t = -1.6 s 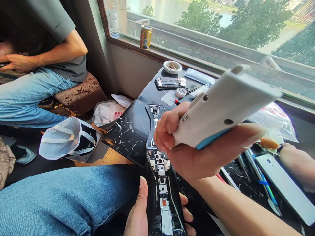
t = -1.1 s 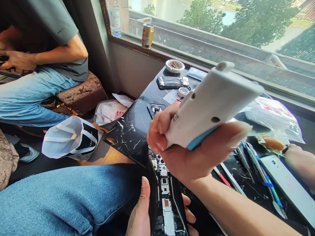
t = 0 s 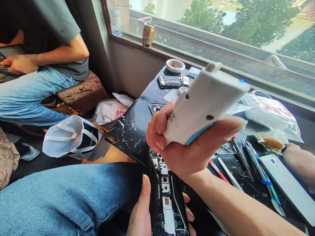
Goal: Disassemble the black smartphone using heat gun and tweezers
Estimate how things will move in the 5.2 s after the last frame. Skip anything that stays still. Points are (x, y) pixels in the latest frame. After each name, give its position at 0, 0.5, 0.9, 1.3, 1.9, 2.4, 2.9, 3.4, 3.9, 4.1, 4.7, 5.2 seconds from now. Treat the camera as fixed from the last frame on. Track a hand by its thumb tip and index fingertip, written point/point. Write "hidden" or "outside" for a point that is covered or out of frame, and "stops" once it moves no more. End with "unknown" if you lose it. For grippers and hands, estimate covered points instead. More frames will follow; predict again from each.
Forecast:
white and blue electric screwdriver: (204, 105) hidden hidden (203, 120) (211, 115) hidden hidden hidden hidden hidden hidden hidden
left hand: (146, 175)/(189, 201) (144, 176)/(185, 201) (144, 176)/(185, 200) (143, 175)/(185, 200) (144, 175)/(185, 200) (143, 172)/(182, 197) (144, 172)/(184, 201) (145, 173)/(184, 200) (159, 180)/(175, 181) (160, 183)/(173, 178) (144, 172)/(185, 199) (147, 173)/(186, 200)

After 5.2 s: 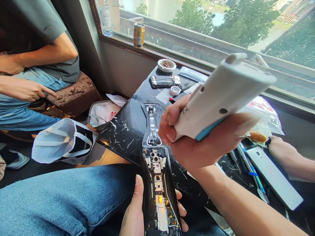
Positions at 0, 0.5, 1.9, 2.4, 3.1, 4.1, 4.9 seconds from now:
white and blue electric screwdriver: (220, 98) (250, 97) (247, 89) (207, 93) (203, 93) (235, 91) (260, 84)
opened black smartphone: (159, 191) (161, 191) (165, 182) (165, 182) (166, 182) (164, 182) (167, 180)
left hand: (142, 173)/(181, 196) (148, 175)/(180, 195) (149, 170)/(168, 177) (150, 171)/(173, 186) (152, 169)/(176, 186) (150, 174)/(169, 183) (147, 179)/(124, 164)

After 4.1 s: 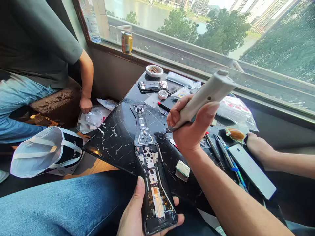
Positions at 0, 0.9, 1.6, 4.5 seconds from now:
white and blue electric screwdriver: (204, 98) (224, 92) (240, 95) (237, 116)
left hand: (141, 179)/(160, 187) (130, 186)/(111, 171) (170, 130)/(169, 133) (142, 181)/(156, 171)
right hand: (215, 99)/(179, 112) (240, 89)/(193, 104) (264, 88)/(207, 103) (236, 114)/(189, 135)

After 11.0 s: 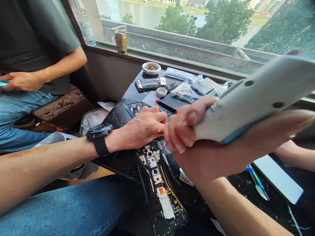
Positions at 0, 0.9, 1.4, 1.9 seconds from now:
opened black smartphone: (159, 185) hidden hidden (148, 187)

